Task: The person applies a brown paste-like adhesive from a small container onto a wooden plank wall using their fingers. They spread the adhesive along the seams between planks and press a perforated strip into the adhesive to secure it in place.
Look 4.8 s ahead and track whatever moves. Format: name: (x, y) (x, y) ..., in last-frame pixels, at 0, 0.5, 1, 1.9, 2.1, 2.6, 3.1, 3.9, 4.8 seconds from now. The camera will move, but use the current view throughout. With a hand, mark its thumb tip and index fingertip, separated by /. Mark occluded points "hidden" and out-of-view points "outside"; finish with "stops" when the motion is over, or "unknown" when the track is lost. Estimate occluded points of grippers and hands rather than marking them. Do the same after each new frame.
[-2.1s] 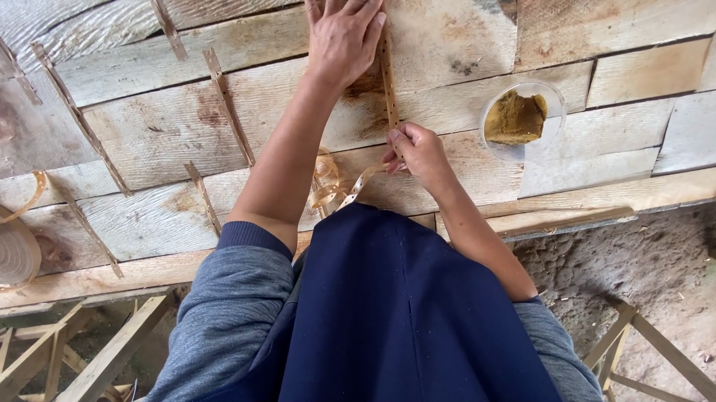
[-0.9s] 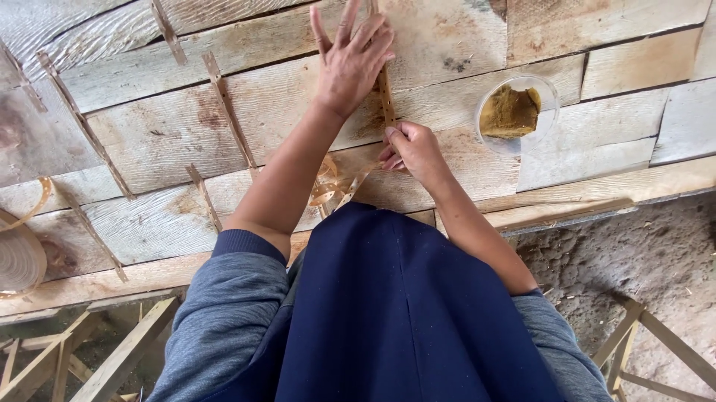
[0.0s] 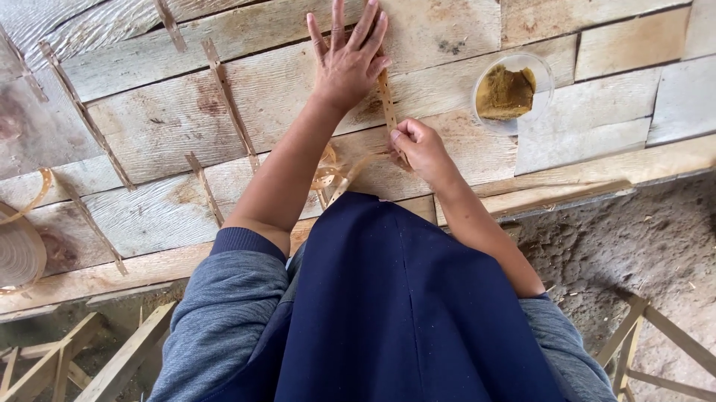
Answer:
perforated brown tape strip: (378, 155) (374, 160) (376, 157) (379, 155) (378, 155) (381, 159) (364, 163) (376, 105) (394, 116)
left hand: (390, 57)/(384, 12) (391, 68)/(384, 14) (397, 91)/(388, 38) (399, 112)/(399, 74) (400, 122)/(400, 78) (407, 142)/(403, 78) (376, 126)/(401, 79) (406, 146)/(403, 79) (409, 138)/(399, 78)
right hand: (392, 133)/(391, 140) (391, 138)/(388, 149) (392, 137)/(390, 149) (392, 135)/(392, 152) (392, 136)/(391, 153) (397, 150)/(397, 164) (395, 122)/(393, 134) outside (367, 17)/outside

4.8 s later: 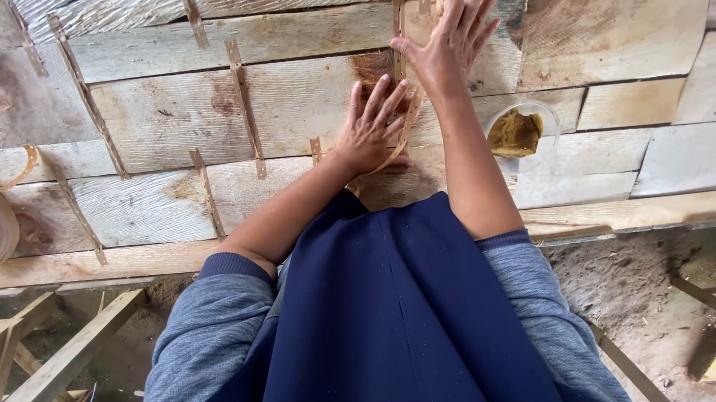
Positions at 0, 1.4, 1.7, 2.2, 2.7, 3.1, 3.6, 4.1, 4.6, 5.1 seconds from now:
perforated brown tape strip: (403, 140) (388, 199) (401, 173) (379, 140) (379, 142) (384, 134) (391, 161) (382, 192) (450, 198) (515, 203)
left hand: (416, 165)/(414, 106) (406, 158)/(401, 98) (406, 148)/(402, 100) (408, 82)/(393, 36) (402, 77)/(397, 38) (393, 75)/(387, 34) (399, 80)/(402, 49) unknown
right hand: (389, 41)/outside (396, 172)/(429, 140) (430, 100)/(458, 96) (394, 26)/(434, 10) (394, 1)/outside (388, 23)/outside (395, 100)/(435, 74) (392, 167)/(430, 135) (550, 181)/(547, 168) (661, 178)/(624, 173)

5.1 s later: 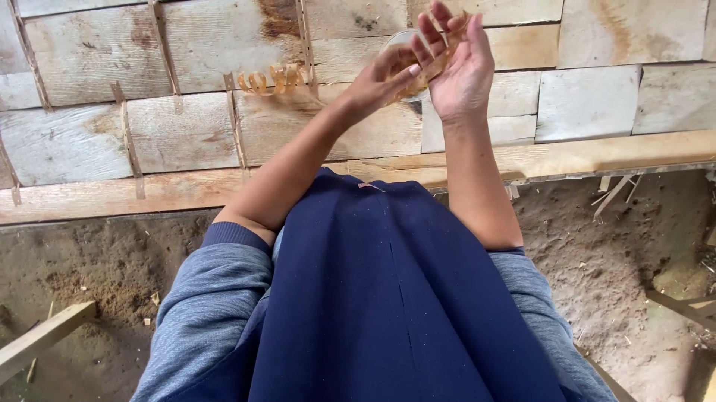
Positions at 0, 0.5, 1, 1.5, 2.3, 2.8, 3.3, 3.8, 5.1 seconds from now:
perforated brown tape strip: (386, 89) (396, 78) (408, 59) (393, 65) (396, 16) (415, 47) (431, 97) (408, 32) (409, 18)
small plastic container of brown adhesive: (412, 65) (412, 65) (412, 65) (412, 65) (418, 62) (464, 92) stops
left hand: (417, 73)/(418, 61) (380, 93)/(375, 107) (377, 80)/(375, 96) (391, 79)/(391, 88) outside/(359, 34) (421, 55)/(430, 41) (420, 64)/(437, 77) outside unknown
right hand: (476, 17)/(455, 28) (511, 3)/(498, 16) (527, 7)/(555, 14) (384, 103)/(397, 57) (391, 95)/(398, 58) (436, 88)/(452, 81) (453, 26)/(442, 39) (411, 50)/(414, 61) (408, 45)/(408, 50)

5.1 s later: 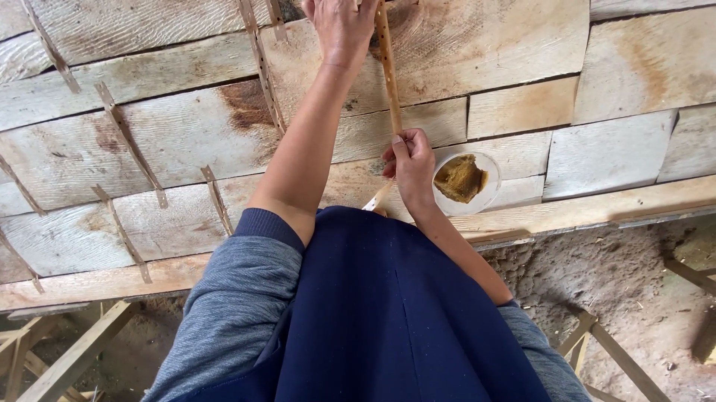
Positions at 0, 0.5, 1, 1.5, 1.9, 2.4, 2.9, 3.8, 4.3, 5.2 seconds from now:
perforated brown tape strip: (394, 106) (393, 107) (395, 108) (394, 110) (394, 110) (393, 112) (395, 114) (392, 125) (396, 131) (392, 158)
right hand: (395, 136)/(396, 143) (395, 135)/(395, 140) (395, 134)/(396, 141) (396, 134)/(396, 145) (396, 134)/(395, 144) (395, 133)/(396, 145) (396, 133)/(395, 143) (395, 138)/(393, 148) (394, 136)/(396, 150) (386, 137)/(383, 133)

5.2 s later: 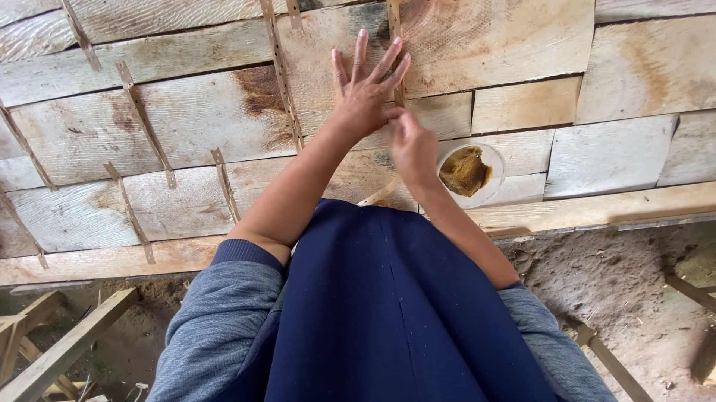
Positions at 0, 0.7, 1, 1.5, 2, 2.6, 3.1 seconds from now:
perforated brown tape strip: (396, 145) (399, 114) (412, 115) (417, 97) (413, 102) (408, 108) (422, 117)
left hand: (410, 113)/(408, 54) (391, 101)/(412, 54) (409, 112)/(412, 53) (399, 104)/(413, 52) (402, 112)/(412, 52) (402, 107)/(395, 39) (403, 111)/(403, 47)
right hand: (390, 122)/(387, 119) (391, 10)/outside (388, 1)/outside outside unknown

